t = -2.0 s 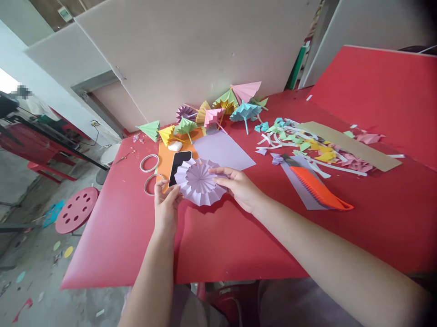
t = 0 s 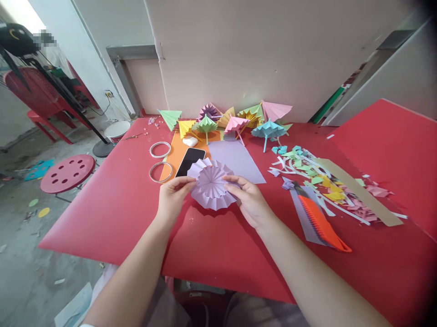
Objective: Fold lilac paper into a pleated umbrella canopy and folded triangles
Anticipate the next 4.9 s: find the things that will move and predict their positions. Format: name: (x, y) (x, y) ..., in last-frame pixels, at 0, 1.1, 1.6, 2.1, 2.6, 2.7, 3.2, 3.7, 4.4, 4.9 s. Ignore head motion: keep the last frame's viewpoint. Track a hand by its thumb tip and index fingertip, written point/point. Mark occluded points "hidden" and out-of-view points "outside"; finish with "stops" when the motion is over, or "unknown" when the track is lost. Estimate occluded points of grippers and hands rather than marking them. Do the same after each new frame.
lilac pleated paper umbrella canopy: (212, 183) (219, 191) (220, 195) (218, 204) (219, 203) (220, 203) (219, 203) (219, 203) stops
left hand: (196, 182)/(195, 181) (212, 194)/(211, 189) (208, 193)/(211, 192) (207, 193)/(212, 193) (207, 195)/(213, 194) (208, 195)/(213, 195) (207, 195)/(210, 196) (206, 195)/(207, 197) (208, 196)/(208, 184) (208, 194)/(209, 185)
right hand: (224, 184)/(223, 178) (217, 191)/(214, 187) (215, 192)/(210, 189) (215, 193)/(210, 194) (215, 194)/(210, 195) (215, 194)/(210, 195) (214, 193)/(211, 196) (215, 192)/(214, 198) (220, 189)/(219, 198) (217, 191)/(218, 199)

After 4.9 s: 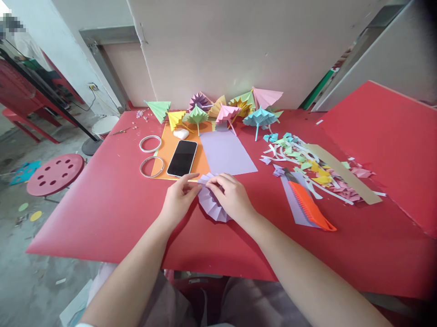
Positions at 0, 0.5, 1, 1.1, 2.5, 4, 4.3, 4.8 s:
lilac pleated paper umbrella canopy: (214, 197) (215, 195) (212, 196) (212, 196) (213, 190) (213, 186) (213, 187) (213, 190)
left hand: (200, 187)/(200, 177) (203, 189)/(200, 173) (198, 185)/(193, 171) (198, 186)/(194, 171) (194, 189)/(201, 186) (199, 185)/(203, 183) stops
right hand: (209, 182)/(210, 190) (210, 182)/(211, 188) (208, 183)/(210, 184) (208, 184)/(209, 185) (208, 183)/(211, 190) (207, 184)/(209, 188) (206, 186)/(203, 185) (205, 185)/(200, 184)

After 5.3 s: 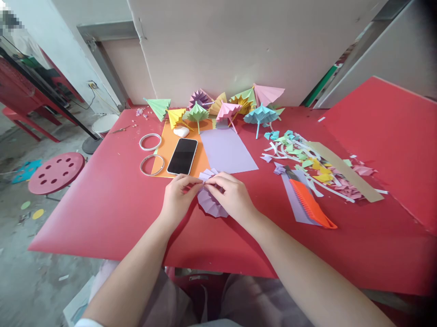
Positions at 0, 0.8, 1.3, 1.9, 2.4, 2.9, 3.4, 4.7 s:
left hand: (201, 185)/(204, 184) (198, 184)/(200, 184) (198, 184)/(199, 187) (195, 180)/(195, 174) (200, 185)/(199, 172) (202, 185)/(200, 173) (203, 186)/(201, 173) (201, 185)/(202, 182)

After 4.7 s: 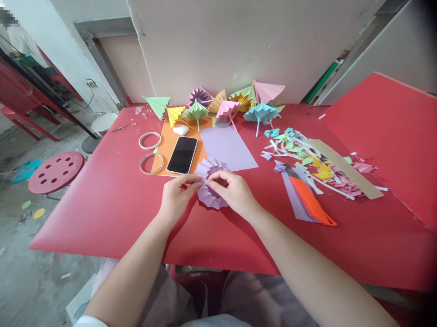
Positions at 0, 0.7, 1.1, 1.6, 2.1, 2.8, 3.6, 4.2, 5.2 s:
lilac pleated paper umbrella canopy: (213, 183) (213, 186) (213, 187) (214, 187) (215, 187) (214, 190) (214, 188) (216, 186) (207, 177)
left hand: (201, 183)/(201, 180) (200, 183)/(200, 184) (197, 182)/(197, 184) (193, 178)/(192, 180) (204, 187)/(200, 184) (199, 184)/(201, 185) (202, 184)/(197, 187) (206, 188)/(206, 183) (183, 169)/(181, 172)
right hand: (207, 182)/(208, 186) (209, 182)/(208, 187) (209, 182)/(208, 187) (211, 180)/(210, 186) (212, 178)/(210, 182) (211, 180)/(210, 184) (207, 181)/(205, 186) (211, 178)/(209, 183) (227, 186)/(216, 147)

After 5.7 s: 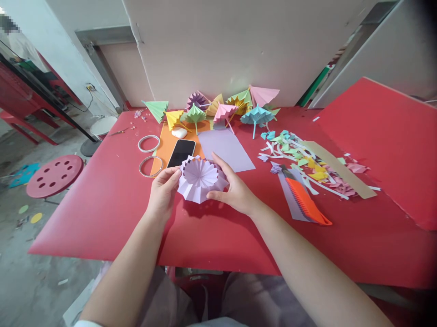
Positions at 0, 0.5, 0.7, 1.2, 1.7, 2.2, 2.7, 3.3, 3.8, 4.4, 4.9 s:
lilac pleated paper umbrella canopy: (201, 179) (203, 179) (204, 179) (201, 182) (203, 184) (203, 187) (202, 190) (203, 192) stops
left hand: (181, 170)/(179, 172) (186, 174)/(185, 175) (188, 174)/(187, 175) (178, 171)/(182, 163) (191, 178)/(189, 165) (193, 182)/(195, 168) (193, 186)/(193, 168) (195, 189)/(197, 168) (193, 191)/(200, 169) (188, 191)/(194, 172) (193, 192)/(198, 173)
right hand: (205, 194)/(210, 151) (214, 182)/(211, 154) (215, 177)/(211, 155) (209, 178)/(208, 161) (211, 179)/(207, 162) (209, 183)/(203, 166) (210, 185)/(202, 166) (210, 188)/(200, 166) (210, 193)/(201, 166) (202, 205)/(203, 164) (205, 201)/(202, 166)

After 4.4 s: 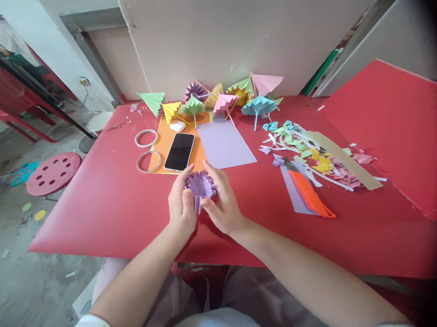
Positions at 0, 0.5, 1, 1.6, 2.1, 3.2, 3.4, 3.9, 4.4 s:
lilac pleated paper umbrella canopy: (200, 189) (200, 189) (202, 191) (202, 190) (204, 186) (196, 185) (193, 182) (195, 183) (202, 177)
left hand: (186, 187)/(193, 167) (192, 188)/(196, 167) (196, 190)/(196, 166) (193, 189)/(201, 168) (192, 189)/(199, 165) (186, 170)/(186, 160) (192, 175)/(183, 160) (196, 175)/(184, 159) (186, 172)/(181, 161)
right hand: (201, 201)/(202, 158) (204, 196)/(201, 160) (207, 197)/(202, 162) (201, 199)/(197, 164) (200, 195)/(201, 160) (203, 180)/(210, 149) (202, 178)/(211, 149) (202, 179)/(208, 150) (212, 172)/(217, 145)

